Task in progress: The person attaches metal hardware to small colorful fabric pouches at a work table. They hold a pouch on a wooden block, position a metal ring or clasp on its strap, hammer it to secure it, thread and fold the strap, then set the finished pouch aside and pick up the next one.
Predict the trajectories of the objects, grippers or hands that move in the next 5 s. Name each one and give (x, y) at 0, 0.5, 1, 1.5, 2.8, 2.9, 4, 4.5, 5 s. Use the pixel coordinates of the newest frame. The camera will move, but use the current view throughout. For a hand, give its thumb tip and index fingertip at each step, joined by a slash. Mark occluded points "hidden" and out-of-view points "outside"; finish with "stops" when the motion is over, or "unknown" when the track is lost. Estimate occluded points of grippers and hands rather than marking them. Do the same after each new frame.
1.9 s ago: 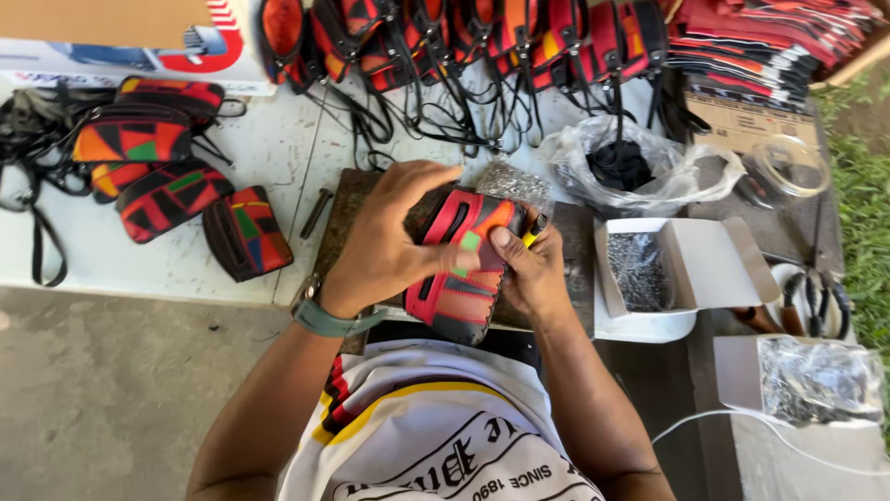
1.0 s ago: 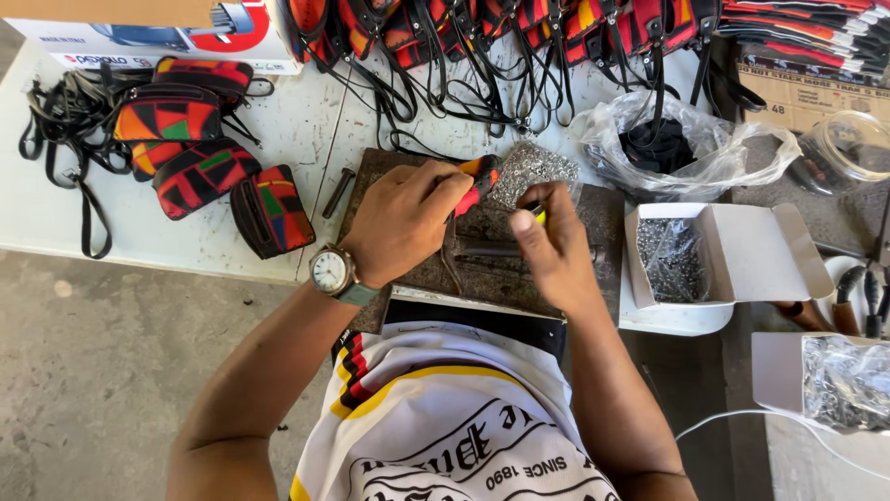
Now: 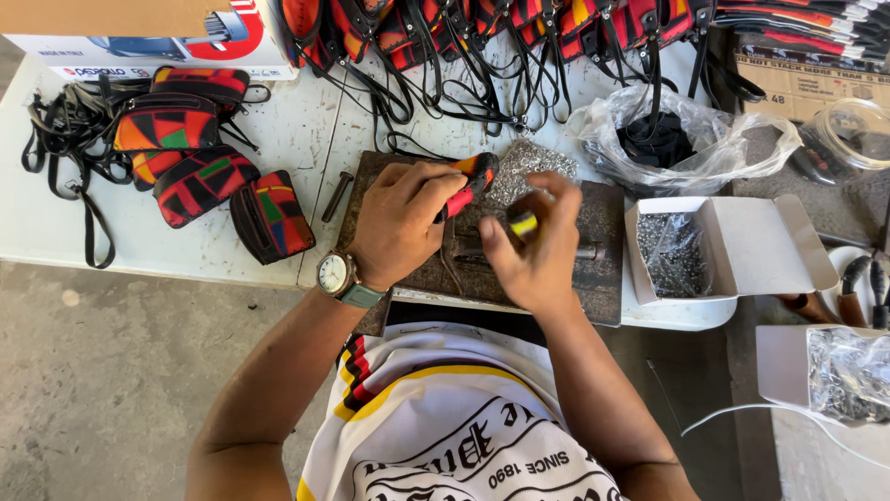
colorful patchwork pouch with red zipper band: (466, 185) (471, 180) (487, 164) (528, 176) (557, 149) (538, 145) (471, 122) (474, 65) (535, 82)
yellow lighter: (523, 223) (570, 206) (538, 233) (584, 212) outside stops
small clear bag of silver rivets: (530, 170) (530, 170) (530, 170) (530, 170) (530, 170) (530, 170) (530, 170) (587, 105) (594, 113)
left hand: (442, 201)/(458, 180) (463, 177)/(455, 154) (475, 142)/(455, 115) (475, 200)/(492, 185) (537, 126)/(512, 107) (531, 134)/(494, 95) (460, 126)/(427, 93) (449, 96)/(461, 79) (531, 85)/(570, 48)
right hand: (484, 216)/(530, 175) (548, 197)/(589, 133) (520, 230)/(519, 191) (570, 186)/(581, 157) outside/(882, 203) outside/(849, 266) (494, 184)/(501, 116) (625, 53)/(626, 45) (577, 44)/(574, 39)

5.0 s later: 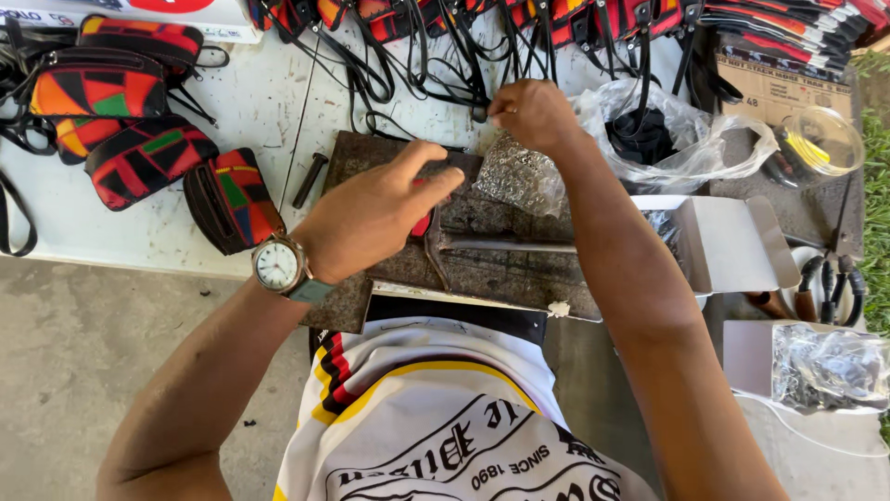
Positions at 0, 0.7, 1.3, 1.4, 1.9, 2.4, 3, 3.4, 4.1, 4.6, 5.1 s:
colorful patchwork pouch with red zipper band: (419, 212) (411, 164) (430, 177) (432, 174) (438, 152) (452, 116) (464, 79) (460, 76) (467, 82) (450, 72) (412, 91)
small clear bag of silver rivets: (520, 174) (528, 164) (536, 167) (534, 167) (580, 127) (585, 121) (581, 124) (580, 117) stops
left hand: (416, 212)/(454, 179) (419, 179)/(421, 142) (440, 193)/(441, 156) (442, 188)/(443, 152) (446, 168)/(447, 130) (460, 135)/(459, 96) (469, 101)/(470, 61) (466, 99)/(466, 60) (473, 109)/(473, 68) (458, 98)/(458, 56) (435, 121)/(412, 71)
right hand: (495, 118)/(493, 112) (537, 140)/(544, 144) (557, 123)/(561, 123) (553, 127)/(560, 123) (612, 95)/(620, 96) (596, 58)/(594, 60) (580, 54)/(581, 56) (621, 53)/(618, 52) (560, 74)/(542, 75) (535, 90)/(521, 97) (512, 67)/(502, 67)

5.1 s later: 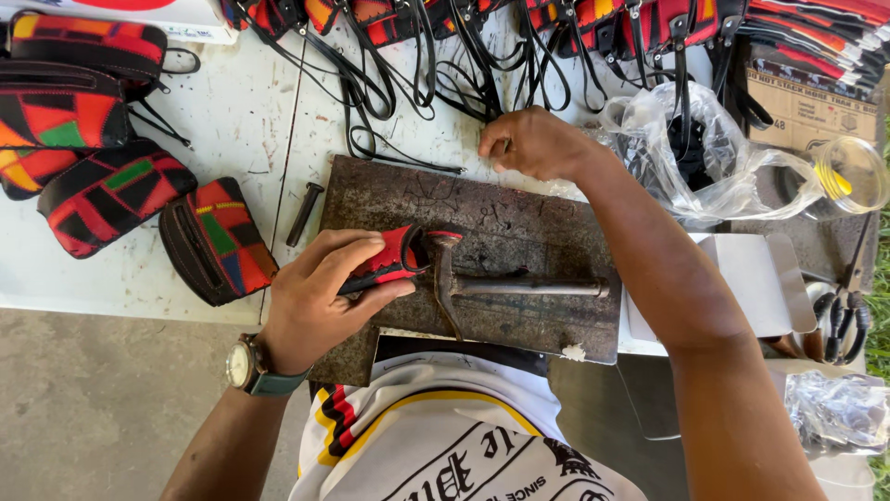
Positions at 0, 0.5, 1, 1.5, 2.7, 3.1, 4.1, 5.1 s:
colorful patchwork pouch with red zipper band: (378, 260) (353, 273) (397, 323) (411, 461) outside outside outside outside
small clear bag of silver rivets: (571, 169) (571, 169) (571, 169) (571, 169) (571, 169) (533, 187) (539, 197) (539, 197)
left hand: (406, 289)/(377, 241) (376, 278)/(348, 242) (406, 287)/(389, 269) (423, 434)/(404, 405) (433, 471)/(411, 462) (372, 460)/(350, 445) (316, 465)/(300, 451) outside/(364, 493)
right hand: (497, 156)/(487, 152) (480, 144)/(481, 150) (481, 258)/(482, 256) (452, 401)/(480, 371) (451, 441)/(462, 427) (562, 217)/(577, 212) (563, 233)/(564, 228) (417, 460)/(451, 433)

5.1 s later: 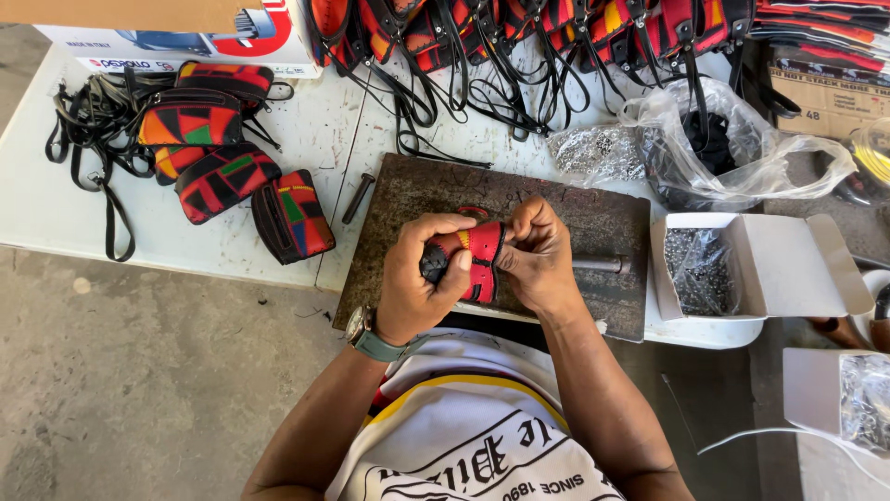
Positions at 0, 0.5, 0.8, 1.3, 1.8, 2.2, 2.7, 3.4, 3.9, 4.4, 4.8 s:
colorful patchwork pouch with red zipper band: (466, 260) (446, 237) (386, 237) (386, 246) (432, 227) stops
black wrist strap with metal ring: (432, 150) (432, 150) (432, 150) (432, 150) (464, 157) (486, 162) (494, 163) (561, 134) (557, 182) (538, 260) (535, 231)
short black leather tab: hidden hidden hidden hidden hidden hidden (807, 93) (619, 170) (591, 193) (579, 221) (585, 239)
left hand: (468, 253)/(454, 222) (461, 252)/(442, 234) (380, 277)/(362, 242) (398, 195)/(390, 183) (472, 164)/(471, 162) (483, 171)/(487, 150) (488, 169)/(490, 154) (556, 151)/(565, 125) (549, 183)/(553, 170) (554, 227)/(568, 203) (547, 236)/(551, 216)
right hand: (492, 248)/(521, 231) (475, 245)/(497, 238) (437, 261)/(436, 244) (453, 251)/(447, 228) (751, 106)/(750, 96) (728, 157)/(739, 141) (810, 91)/(807, 85) (607, 181)/(623, 160) (579, 206)/(598, 186) (577, 236)/(587, 222) (568, 251)/(587, 211)

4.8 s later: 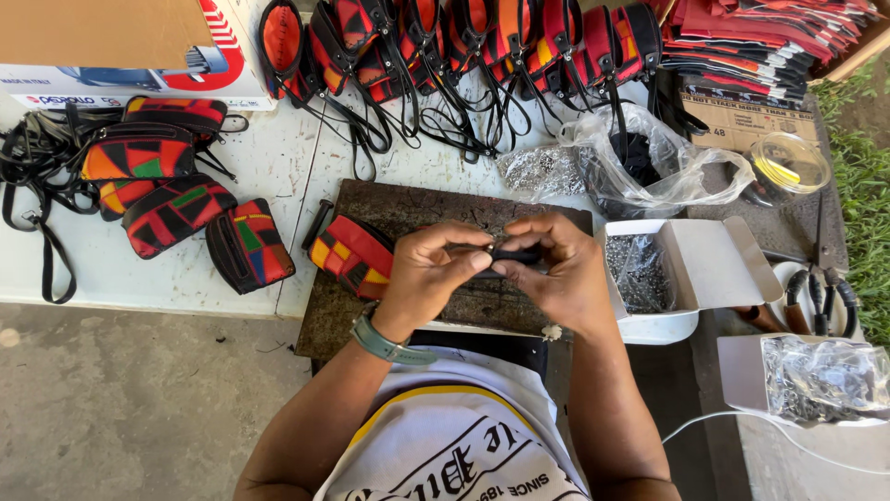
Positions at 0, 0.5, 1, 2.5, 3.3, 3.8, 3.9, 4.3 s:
black wrist strap with metal ring: (470, 252) (453, 237) (458, 273) (465, 295) (446, 290) (453, 277) (460, 275) (463, 289)
short black leather tab: (515, 256) (496, 241) (492, 253) (486, 296) (503, 262) (507, 276) (493, 274) (492, 287)
left hand: (480, 255)/(482, 237) (455, 245)/(451, 230) (466, 253)/(461, 239) (470, 305)/(478, 285) (475, 273)/(474, 258) (479, 290)/(476, 272) (479, 283)/(476, 266) (479, 298)/(478, 277)
right hand: (501, 268)/(514, 231) (499, 259)/(523, 210) (483, 267)/(491, 251) (489, 303)/(502, 300) (483, 272)/(498, 259) (486, 275)/(507, 278) (491, 283)/(508, 274) (497, 300)/(511, 297)

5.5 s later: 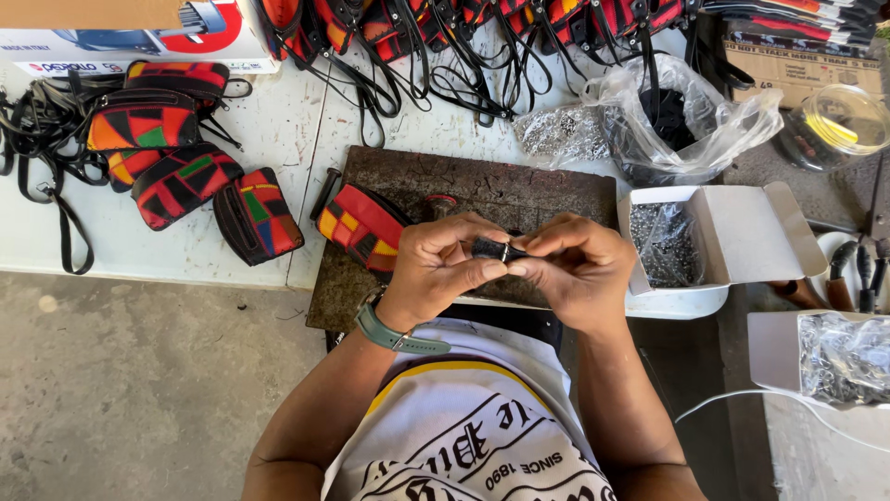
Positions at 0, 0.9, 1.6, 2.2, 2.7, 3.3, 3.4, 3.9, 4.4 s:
colorful patchwork pouch with red zipper band: (362, 228) (362, 228) (416, 187) (414, 191) (428, 198) (439, 194) (440, 196) (459, 197) (481, 205)
black wrist strap with metal ring: (481, 249) (482, 268) (520, 281) (492, 301) (487, 303) (456, 309) (456, 310) (483, 309) (480, 309)
short black leather tab: (503, 250) (494, 265) (503, 229) (460, 235) (456, 232) (440, 238) (439, 238) (468, 241) (485, 233)
left hand: (495, 267)/(501, 242) (488, 282)/(492, 234) (407, 194)/(387, 206) (422, 212)/(427, 212) (442, 236)/(442, 236) (430, 217)/(432, 220) (430, 218)/(429, 224) (461, 224)/(455, 227) (479, 216)/(473, 225)
right hand: (514, 266)/(536, 251) (512, 266)/(508, 252) (521, 214)/(510, 218) (471, 236)/(478, 229) (461, 231)/(481, 229) (657, 227)/(666, 225) (668, 244)/(671, 244) (662, 251)/(670, 252) (672, 237)/(672, 226)

